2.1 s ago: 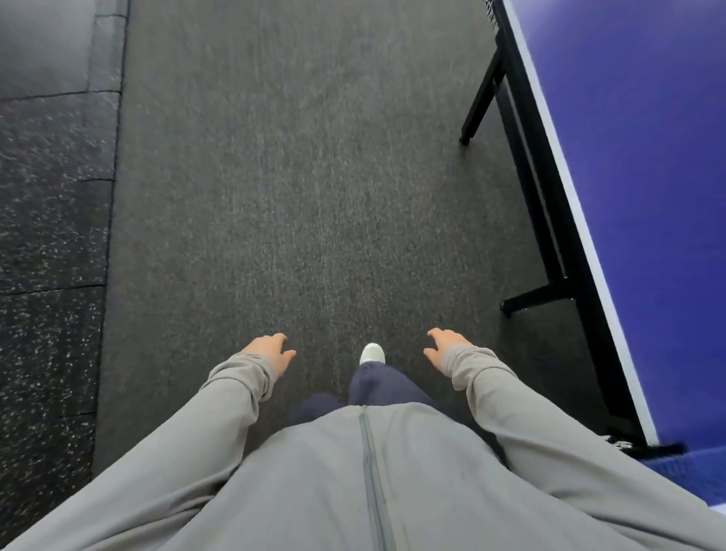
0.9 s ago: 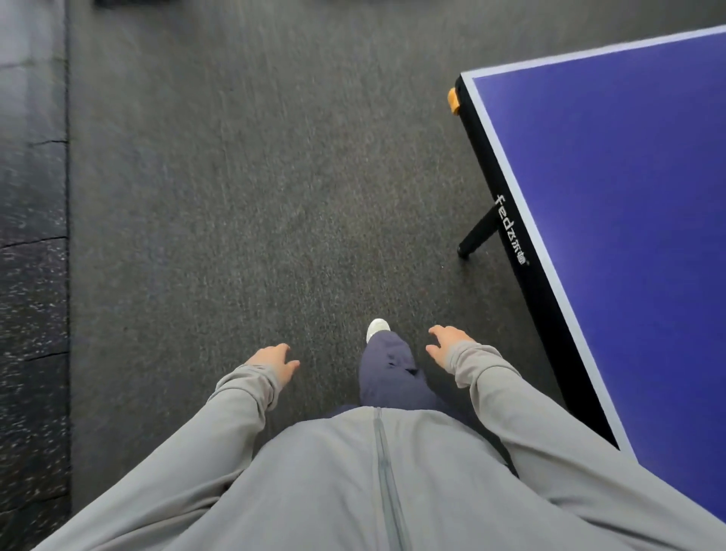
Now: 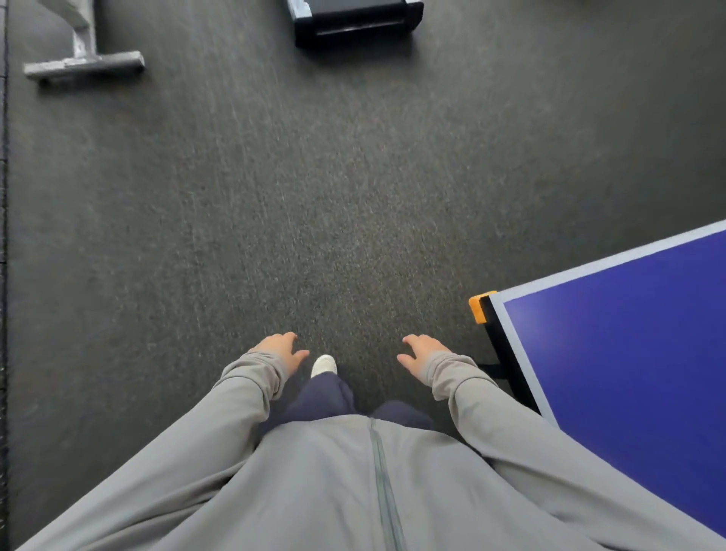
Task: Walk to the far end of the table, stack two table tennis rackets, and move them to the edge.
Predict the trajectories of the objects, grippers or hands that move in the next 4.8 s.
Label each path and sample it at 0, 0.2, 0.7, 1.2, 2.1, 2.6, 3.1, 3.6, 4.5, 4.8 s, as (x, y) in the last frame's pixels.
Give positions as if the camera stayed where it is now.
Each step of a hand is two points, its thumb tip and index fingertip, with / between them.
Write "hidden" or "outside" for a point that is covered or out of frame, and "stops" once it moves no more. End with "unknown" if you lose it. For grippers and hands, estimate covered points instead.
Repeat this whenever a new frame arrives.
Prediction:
left hand: (304, 347)/(290, 333) (302, 287)/(290, 277) (346, 181)/(333, 175) (459, 131)/(449, 133) (599, 106)/(595, 110) outside outside outside outside outside
right hand: (400, 352)/(406, 338) (380, 295)/(391, 284) (412, 188)/(422, 190) (496, 161)/(504, 175) (628, 140)/(626, 160) outside outside outside outside outside

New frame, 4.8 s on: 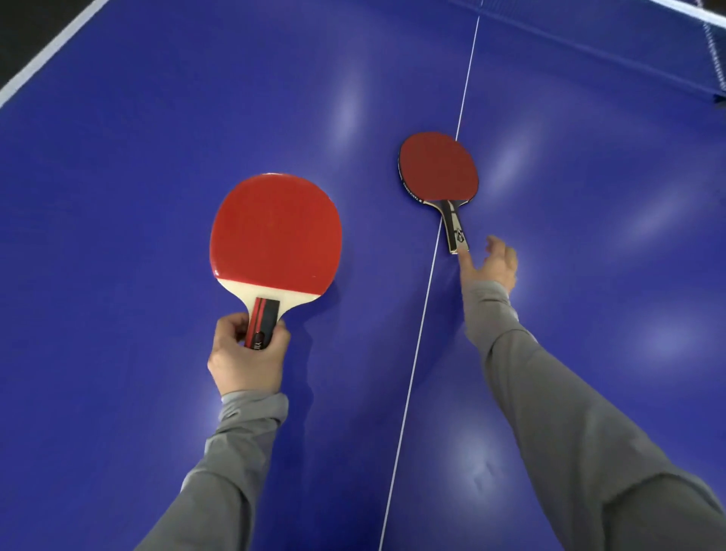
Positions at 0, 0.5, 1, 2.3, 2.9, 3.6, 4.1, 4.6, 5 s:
red racket with red-and-black handle: (275, 256) (309, 258) (314, 325) (316, 485) (323, 482) (323, 471) (318, 468) (291, 493) outside
red racket with black-and-cream handle: (441, 182) (442, 179) (454, 248) (358, 486) (338, 481) (333, 464) (326, 460) (301, 482) (330, 539)
left hand: (277, 320)/(255, 322) (315, 314)/(295, 317) (321, 388)/(299, 393) outside/(322, 547) outside outside/(293, 529) outside/(289, 535) outside outside
right hand: (462, 249)/(487, 239) (448, 227)/(467, 225) (456, 317)/(474, 316) outside outside outside outside outside outside

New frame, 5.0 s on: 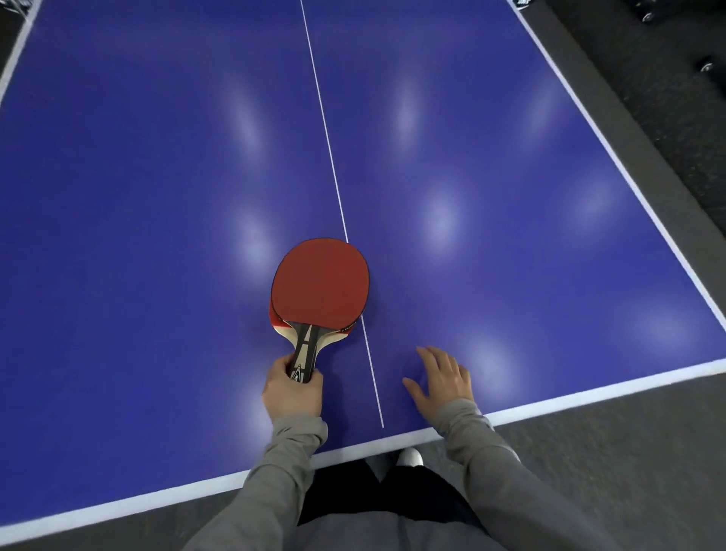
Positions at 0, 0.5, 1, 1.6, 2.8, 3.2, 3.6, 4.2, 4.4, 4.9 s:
red racket with red-and-black handle: (313, 307) (484, 343) outside outside outside outside (702, 86) (668, 3) outside outside
red racket with black-and-cream handle: (318, 300) (489, 338) outside outside outside outside (702, 82) outside outside outside
left hand: (314, 370)/(300, 358) (468, 407)/(453, 390) (696, 514)/(680, 492) outside outside outside (717, 119)/(704, 115) (672, 33)/(662, 30) (652, 5)/(641, 3) outside
right hand: (406, 376)/(420, 344) (540, 457)/(553, 420) outside outside outside outside outside/(721, 134) (689, 63)/(680, 59) (673, 33)/(665, 30) (630, 11)/(621, 11)

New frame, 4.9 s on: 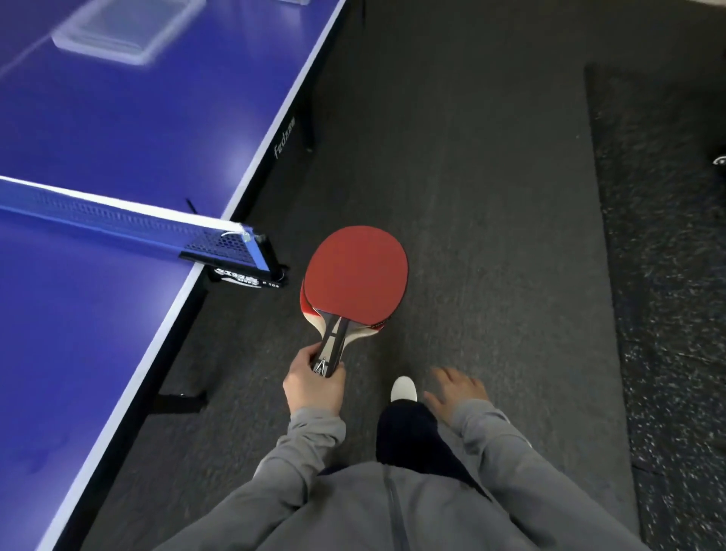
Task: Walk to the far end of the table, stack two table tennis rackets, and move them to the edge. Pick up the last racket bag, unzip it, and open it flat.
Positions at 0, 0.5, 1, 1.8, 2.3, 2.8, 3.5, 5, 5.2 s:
red racket with red-and-black handle: (345, 300) (355, 187) (281, 113) (141, 154) (124, 183) (127, 195) (128, 193) hidden hidden
red racket with black-and-cream handle: (352, 292) (357, 180) (281, 106) (133, 149) (117, 180) (121, 193) (123, 191) hidden hidden
left hand: (338, 362)/(324, 345) (363, 236)/(348, 231) (299, 154)/(285, 151) (191, 167)/(179, 177) (172, 196)/(162, 205) (183, 206)/(171, 217) (193, 195)/(160, 218) outside outside
right hand: (424, 390)/(432, 364) (446, 276)/(448, 264) (377, 169)/(377, 161) (256, 113)/(243, 109) (224, 127)/(210, 123) (221, 140)/(204, 133) (224, 144)/(206, 136) outside outside

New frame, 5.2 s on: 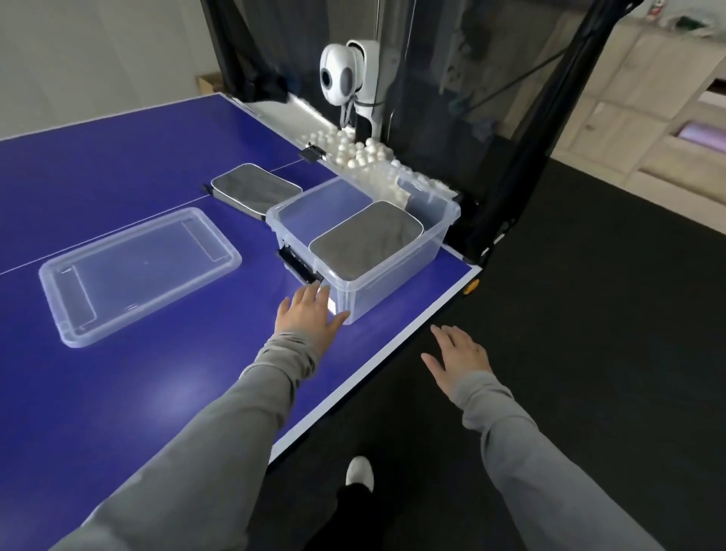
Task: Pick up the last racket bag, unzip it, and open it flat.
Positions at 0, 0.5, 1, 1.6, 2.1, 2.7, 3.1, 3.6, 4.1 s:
gray zippered racket bag with white piping: (255, 190) (255, 190) (255, 190) (255, 190) (257, 195) (257, 183) (272, 144) (300, 194) (242, 294)
left hand: (344, 308)/(323, 279) (316, 223)/(288, 210) (291, 198)/(263, 203) (290, 200)/(278, 216) (291, 193)/(279, 216) (294, 191)/(278, 216) (283, 199)/(274, 212) (265, 181)/(253, 198) (213, 287)/(174, 296)
right hand: (425, 352)/(434, 323) (396, 230)/(399, 210) (349, 180)/(344, 166) (300, 175)/(301, 172) (279, 193)/(293, 185) (277, 176)/(282, 164) (299, 136)/(306, 121) (336, 175)/(337, 153) (300, 255)/(295, 228)

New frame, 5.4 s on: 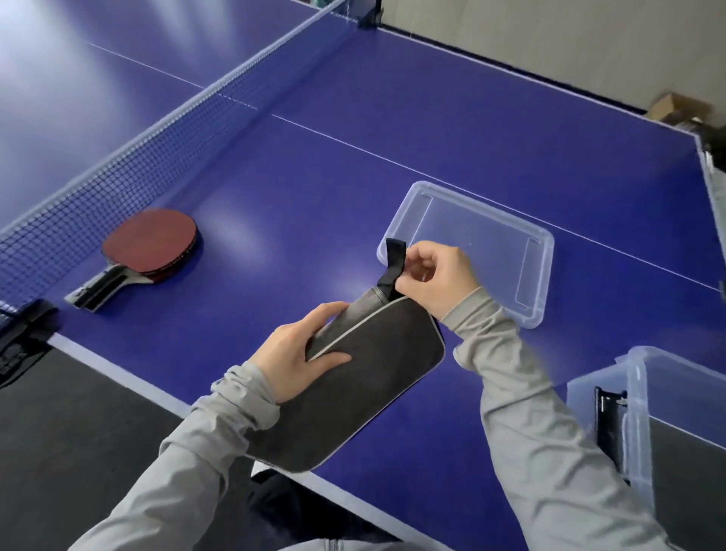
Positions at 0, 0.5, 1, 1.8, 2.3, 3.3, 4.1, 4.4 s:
gray zippered racket bag with white piping: (344, 381) (278, 299) (251, 265) (283, 248) (290, 236) (295, 230) (318, 281) (334, 274)
left hand: (349, 354)/(348, 305) (293, 285)/(296, 241) (241, 229)/(246, 196) (246, 209)/(240, 202) (250, 212)/(236, 214) (265, 225)/(244, 235) (286, 243)/(292, 244) (329, 260)/(320, 242)
right hand: (398, 280)/(399, 275) (363, 225)/(362, 221) (381, 229)/(373, 219) (367, 271)/(362, 267) (376, 295)/(374, 293) (300, 310)/(300, 307) (374, 311)/(369, 296) (362, 313)/(369, 294)

